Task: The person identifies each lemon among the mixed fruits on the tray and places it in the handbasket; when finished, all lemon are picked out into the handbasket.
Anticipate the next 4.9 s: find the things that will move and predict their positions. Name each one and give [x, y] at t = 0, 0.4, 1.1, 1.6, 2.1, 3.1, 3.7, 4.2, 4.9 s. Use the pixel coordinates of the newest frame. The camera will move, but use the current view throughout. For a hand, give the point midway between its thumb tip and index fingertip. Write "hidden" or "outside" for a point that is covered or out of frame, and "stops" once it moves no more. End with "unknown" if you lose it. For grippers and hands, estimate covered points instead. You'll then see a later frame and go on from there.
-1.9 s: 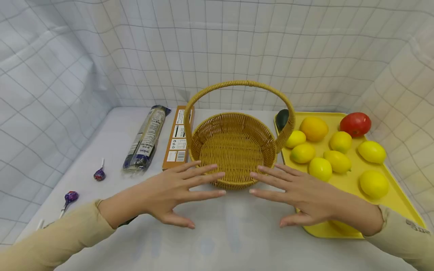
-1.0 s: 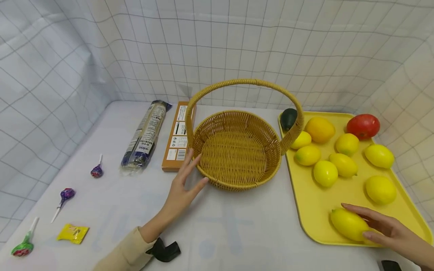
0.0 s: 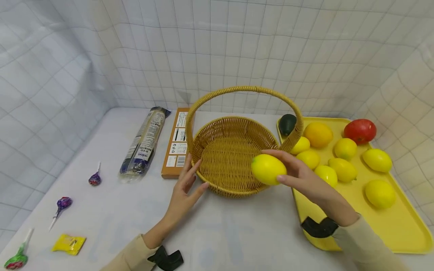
yellow lemon: [269, 169] [223, 168] [212, 145] stops
yellow lemon: [326, 175] [326, 175] [326, 175] [326, 175] [317, 186] [216, 173] [217, 167] stops
right hand: [262, 164] [215, 163] [234, 154] [332, 164] [307, 177] [205, 166] [231, 160] [315, 142] [297, 156]

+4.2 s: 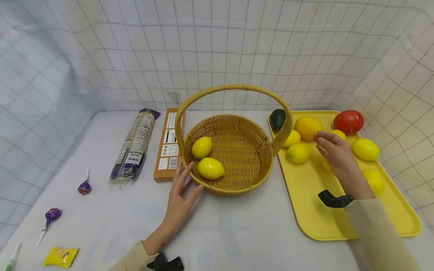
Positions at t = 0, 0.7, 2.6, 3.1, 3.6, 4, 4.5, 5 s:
yellow lemon: [298, 153] [294, 156] [223, 150] stops
yellow lemon: [328, 162] [328, 162] [328, 162] [328, 162] [317, 162] [307, 162] [233, 165] [215, 175]
right hand: [305, 136] [289, 151] [262, 156] [336, 151] unknown

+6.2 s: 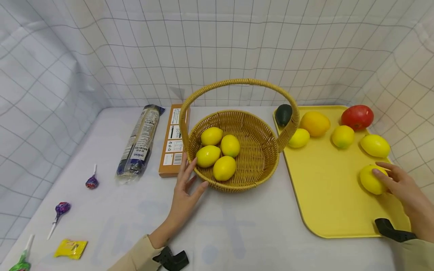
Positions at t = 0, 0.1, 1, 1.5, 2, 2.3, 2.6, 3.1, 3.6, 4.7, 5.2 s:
yellow lemon: [370, 179] [369, 179] [228, 172] [214, 170] stops
yellow lemon: [298, 138] [298, 138] [298, 138] [298, 138] [298, 138] [298, 138] [296, 139] [305, 159] [245, 168] [236, 178] [236, 178]

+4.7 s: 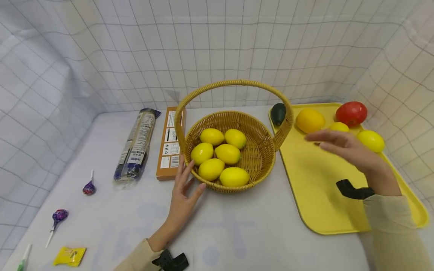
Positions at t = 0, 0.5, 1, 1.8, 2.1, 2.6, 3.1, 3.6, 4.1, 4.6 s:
yellow lemon: [338, 129] [335, 133] [303, 140] [248, 154] [246, 156] [250, 159] [250, 159] [250, 159] [250, 159] hidden
yellow lemon: [370, 141] [370, 141] [370, 141] [370, 141] [370, 141] [370, 141] [370, 141] [364, 136] [341, 143] [256, 163]
right hand: [306, 139] [327, 122] unknown

